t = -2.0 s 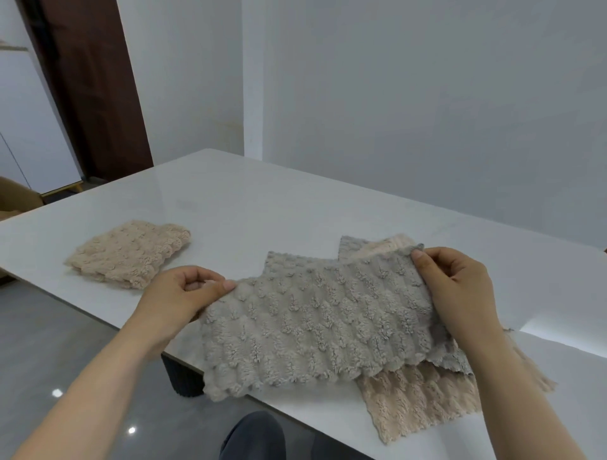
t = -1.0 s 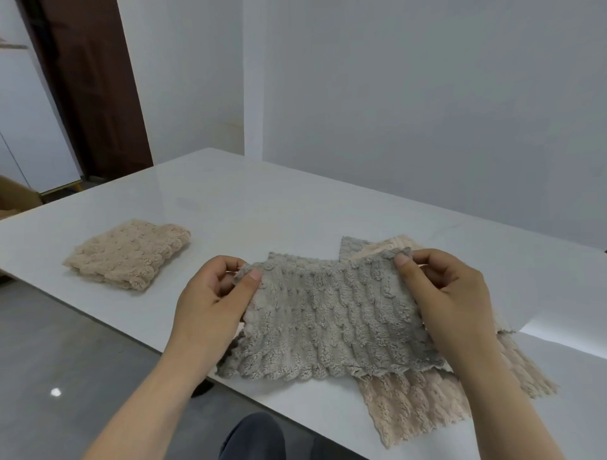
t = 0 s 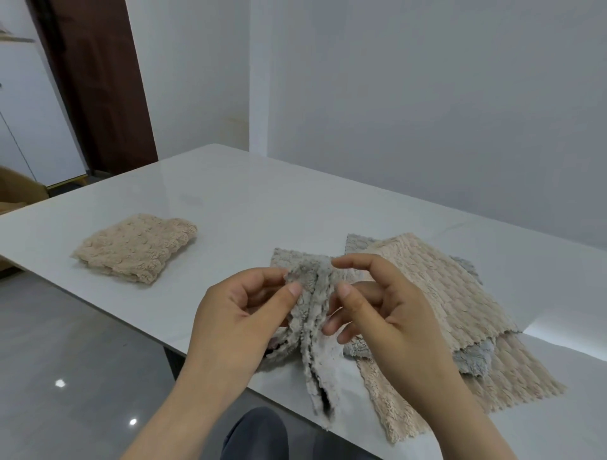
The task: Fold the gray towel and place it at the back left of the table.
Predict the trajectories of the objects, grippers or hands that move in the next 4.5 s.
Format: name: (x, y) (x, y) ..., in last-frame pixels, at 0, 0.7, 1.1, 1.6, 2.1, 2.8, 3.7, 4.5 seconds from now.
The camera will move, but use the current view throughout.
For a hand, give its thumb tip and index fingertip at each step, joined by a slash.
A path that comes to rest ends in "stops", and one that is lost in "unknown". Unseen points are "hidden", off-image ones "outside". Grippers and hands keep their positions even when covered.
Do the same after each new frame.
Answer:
gray textured towel: (311, 327) (312, 343) (313, 345) (292, 334) (274, 315) (283, 319) (292, 321) (274, 297)
left hand: (302, 288)/(301, 279) (296, 284)/(309, 279) (302, 289)/(316, 289) (279, 275)/(286, 274) (248, 259)/(261, 264) (234, 264)/(243, 270) (269, 317)/(274, 290) (253, 312)/(259, 266)
right hand: (337, 286)/(329, 266) (309, 292)/(331, 288) (311, 286)/(329, 282) (321, 306)/(326, 281) (326, 322)/(364, 317) (312, 314)/(319, 294) (312, 345)/(308, 320) (288, 320)/(287, 288)

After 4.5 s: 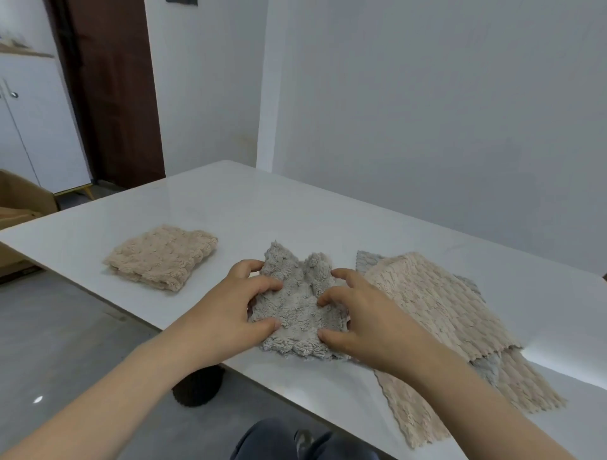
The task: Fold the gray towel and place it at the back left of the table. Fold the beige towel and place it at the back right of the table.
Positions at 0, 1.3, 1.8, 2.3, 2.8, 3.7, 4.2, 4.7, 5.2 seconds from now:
gray textured towel: (299, 305) (199, 187) (191, 194) (198, 190) (188, 191) stops
beige textured towel: (436, 305) (436, 305) (436, 305) (436, 305) (436, 305) (436, 305) (436, 305) (415, 302) (411, 297)
left hand: (284, 318)/(288, 275) (178, 181)/(189, 175) (172, 185)/(178, 181) (183, 182)/(186, 176) (216, 204)/(220, 193) (360, 299)/(363, 275) (384, 330)/(387, 307) (378, 338)/(379, 316) (410, 339)/(410, 310)
right hand: (317, 326)/(313, 297) (210, 189)/(210, 182) (194, 195)/(202, 190) (206, 190)/(210, 184) (251, 217)/(255, 208) (401, 300)/(394, 276) (420, 336)/(412, 313) (409, 355)/(402, 341) (433, 341)/(425, 344)

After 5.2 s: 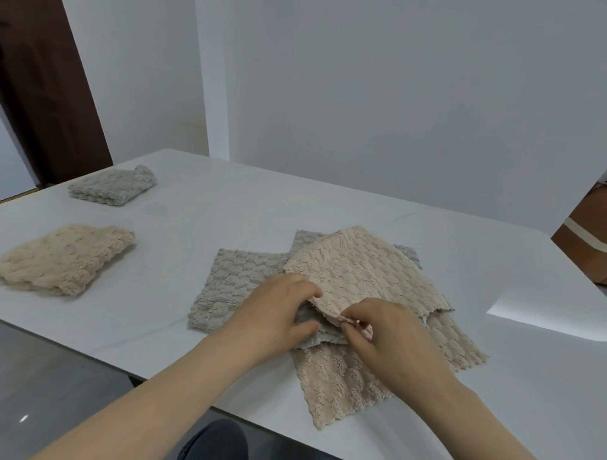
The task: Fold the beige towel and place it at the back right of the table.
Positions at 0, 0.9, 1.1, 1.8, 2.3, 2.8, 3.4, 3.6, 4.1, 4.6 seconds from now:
beige textured towel: (362, 272) (333, 272) (325, 273) (323, 235) (285, 205) (291, 254) (287, 300) (289, 306) (278, 324) (273, 328)
left hand: (324, 318)/(327, 288) (286, 245)/(284, 252) (268, 227)/(264, 240) (210, 224)/(200, 231) (172, 125)/(150, 155) (169, 123)/(139, 161) (203, 192)/(186, 226) (214, 208)/(205, 246) (230, 251)/(247, 258) (228, 260)/(234, 247)
right hand: (340, 318)/(335, 322) (356, 226)/(358, 244) (338, 197)/(340, 216) (327, 109)/(326, 134) (387, 68)/(384, 99) (385, 100)/(385, 131) (338, 198)/(336, 213) (325, 216)/(322, 228) (271, 259)/(265, 270) (248, 276)/(234, 245)

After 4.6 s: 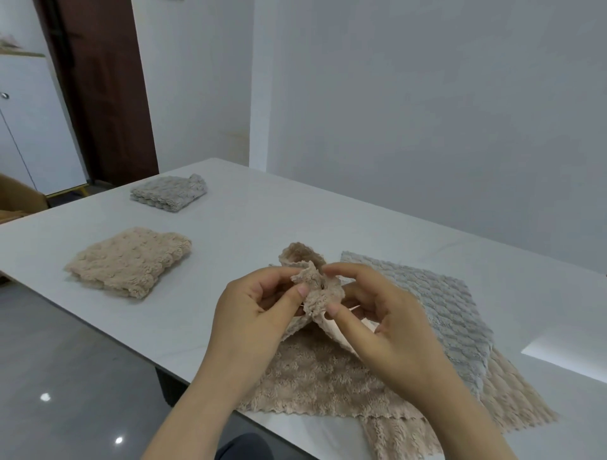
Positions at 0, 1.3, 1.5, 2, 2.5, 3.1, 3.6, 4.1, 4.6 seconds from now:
beige textured towel: (318, 351) (329, 356) (330, 356) (319, 346) (295, 320) (301, 256) (284, 318) (311, 331) (320, 340)
left hand: (308, 287)/(316, 275) (307, 285)/(322, 279) (309, 280)/(328, 281) (294, 254)/(312, 262) (250, 199)/(264, 209) (223, 120)/(240, 147) (263, 160)/(272, 184) (325, 213)/(328, 230) (334, 251)/(335, 253)
right hand: (328, 306)/(319, 274) (316, 282)/(322, 288) (316, 283)/(322, 290) (330, 270)/(335, 271) (364, 245)/(366, 244) (383, 163)/(387, 154) (384, 229)/(384, 207) (374, 264)/(376, 259) (374, 255)/(383, 271)

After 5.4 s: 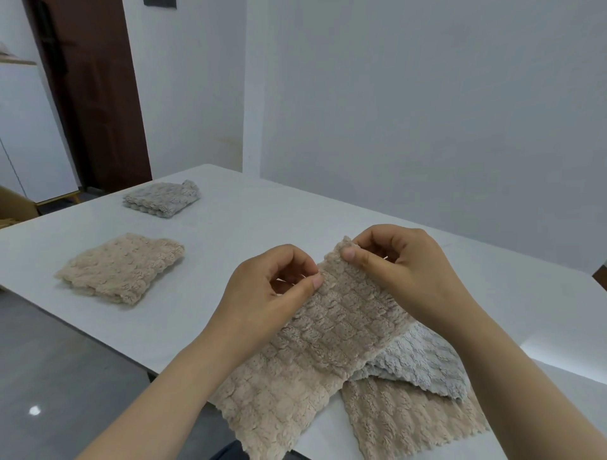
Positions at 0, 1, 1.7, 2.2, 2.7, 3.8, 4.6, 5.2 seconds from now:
beige textured towel: (308, 351) (324, 348) (334, 351) (335, 342) (330, 350) (321, 355) (315, 349) (312, 356)
left hand: (321, 278)/(316, 280) (290, 322)/(286, 333) (266, 336)/(265, 347) (256, 318)/(253, 329) (244, 318)/(245, 310) (236, 302)/(233, 307) (277, 282)/(278, 291) (299, 300)/(301, 299)
right hand: (342, 249)/(350, 263) (373, 251)/(375, 265) (399, 257)/(399, 272) (413, 263)/(410, 277) (407, 283)/(405, 294) (405, 298)/(403, 309) (354, 285)/(359, 295) (337, 305)/(329, 301)

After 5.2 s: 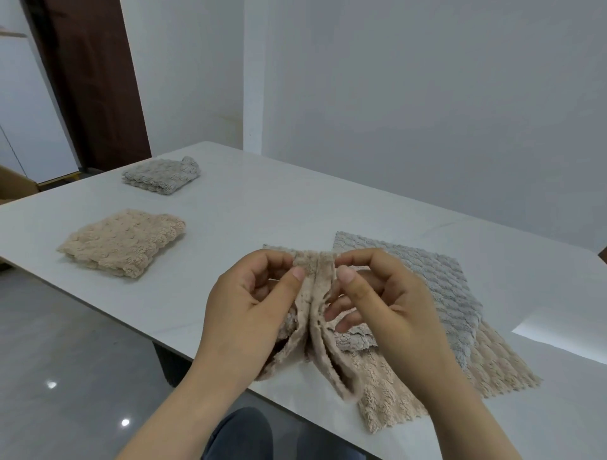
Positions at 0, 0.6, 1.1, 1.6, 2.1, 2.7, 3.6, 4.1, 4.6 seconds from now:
beige textured towel: (315, 322) (309, 336) (305, 343) (304, 345) (298, 346) (288, 320) (285, 335) (283, 337) (283, 341)
left hand: (302, 269)/(304, 268) (298, 281)/(302, 286) (292, 268)/(299, 272) (297, 268)/(305, 279) (293, 271)/(300, 277) (254, 248)/(257, 260) (240, 284)/(240, 295) (247, 283)/(245, 289) (260, 337)/(265, 307)
right hand: (340, 273)/(333, 269) (309, 293)/(320, 278) (305, 290)/(337, 284) (306, 289)/(335, 288) (305, 293)/(331, 291) (325, 301)/(347, 305) (315, 400)/(311, 365) (315, 383)/(322, 381) (306, 370)/(300, 316)

